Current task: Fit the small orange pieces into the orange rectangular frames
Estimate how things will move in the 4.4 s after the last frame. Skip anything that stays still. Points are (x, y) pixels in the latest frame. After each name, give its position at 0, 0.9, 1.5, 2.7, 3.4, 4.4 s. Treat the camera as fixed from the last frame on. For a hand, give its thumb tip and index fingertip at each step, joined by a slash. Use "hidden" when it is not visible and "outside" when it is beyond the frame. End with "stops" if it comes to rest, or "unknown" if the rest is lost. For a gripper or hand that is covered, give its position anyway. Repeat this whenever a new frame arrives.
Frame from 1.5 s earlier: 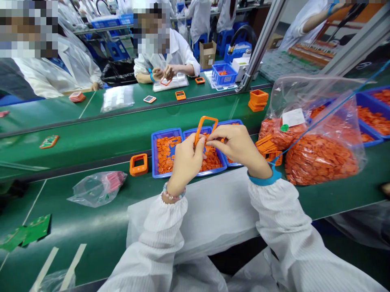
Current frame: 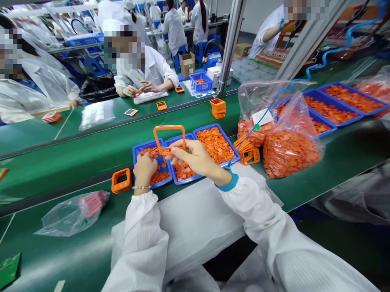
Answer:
orange rectangular frame: (169, 141) (165, 148) (164, 149) (169, 145) (176, 139) (172, 143)
small orange button piece: hidden hidden (139, 146) (145, 147) (169, 150) (166, 153)
right hand: (168, 150)/(169, 151) (166, 159)/(165, 160) (165, 159)/(165, 165) (167, 155)/(168, 158) (176, 141)/(176, 157) (172, 146)/(177, 158)

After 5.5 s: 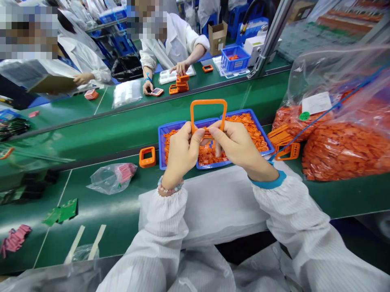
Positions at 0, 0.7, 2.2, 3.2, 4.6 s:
orange rectangular frame: (208, 118) (182, 109) (194, 121) (205, 117) (203, 123)
small orange button piece: hidden (195, 124) hidden hidden (218, 137)
small orange button piece: hidden hidden (197, 129) (206, 131) (208, 139)
left hand: (207, 126)/(197, 141) (182, 116)/(179, 137) (197, 124)/(195, 134) (207, 124)/(201, 135) (190, 122)/(196, 143)
right hand: (207, 125)/(208, 140) (205, 151)/(204, 153) (207, 133)/(197, 132) (200, 133)/(200, 127) (217, 127)/(217, 140)

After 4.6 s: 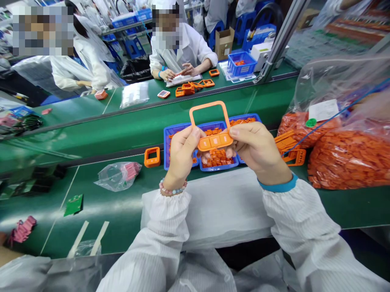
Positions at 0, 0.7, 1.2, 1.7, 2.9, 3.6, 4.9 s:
orange rectangular frame: (211, 126) (209, 126) (205, 124) hidden (153, 152) (156, 154) (147, 161)
left hand: (199, 124)/(203, 145) (200, 126)/(201, 144) (199, 125)/(196, 145) (214, 137)/(217, 139) (198, 133)/(201, 136) (200, 134)/(204, 137) (206, 134)/(216, 134)
right hand: (225, 130)/(224, 143) (223, 131)/(221, 140) (210, 144)/(203, 142) unknown

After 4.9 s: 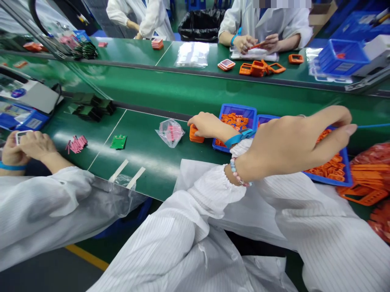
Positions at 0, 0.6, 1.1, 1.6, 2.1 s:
left hand: (357, 122)/(343, 128) (353, 124)/(341, 126) (346, 118)/(338, 123) (355, 125)/(347, 127) (361, 124)/(359, 123)
right hand: (198, 132)/(190, 126) (196, 138)/(191, 135) (194, 137)/(192, 136) (195, 136)/(189, 133) (197, 138)/(189, 131)

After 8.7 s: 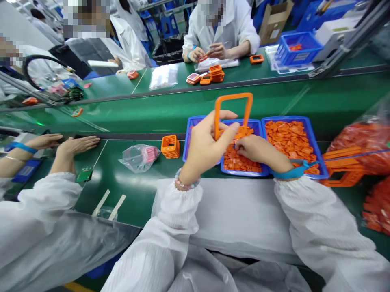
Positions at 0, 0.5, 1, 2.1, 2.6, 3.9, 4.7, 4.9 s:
orange rectangular frame: (233, 117) (230, 121) (236, 119) (246, 120) (245, 122) (234, 113) (241, 117) (240, 115)
small orange button piece: hidden (238, 132) (241, 133) (247, 129) hidden hidden hidden hidden
left hand: (238, 125)/(235, 120) (237, 121)/(233, 129) (247, 122)/(243, 131) (250, 125)/(253, 132) (256, 139)/(254, 127) (247, 122)/(241, 124) (249, 125)/(245, 128) (252, 124)/(245, 129)
right hand: (238, 148)/(235, 151) (242, 134)/(238, 137) (241, 137)/(240, 139) (245, 126)/(247, 131) (246, 124)/(251, 132) (272, 141)/(266, 141) (244, 131)/(247, 133) (243, 129)/(247, 119)

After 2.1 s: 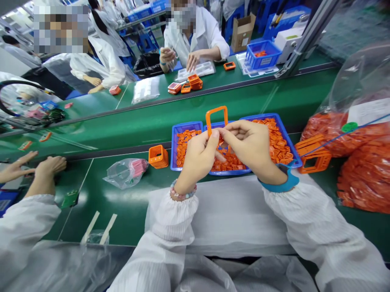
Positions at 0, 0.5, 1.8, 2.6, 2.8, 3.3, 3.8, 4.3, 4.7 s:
orange rectangular frame: (218, 125) (217, 127) (204, 120) (212, 123) (211, 121) (217, 122) (255, 94) (233, 108) (228, 113)
small orange button piece: (219, 133) hidden hidden hidden hidden hidden (246, 115) (232, 126) (228, 130)
left hand: (221, 130)/(227, 134) (228, 141)/(227, 130) (216, 128)/(213, 129) (219, 130)/(219, 132) (220, 129)/(219, 133) (217, 125)/(221, 127) (200, 138)/(201, 140) (195, 151)/(198, 149) (196, 153)/(198, 150)
right hand: (217, 130)/(221, 134) (215, 130)/(224, 135) (251, 139)/(247, 139) (216, 135)/(221, 136) (215, 134)/(219, 124) (219, 131)/(220, 135) (245, 109)/(246, 113) (233, 119)/(235, 123) (229, 123)/(229, 126)

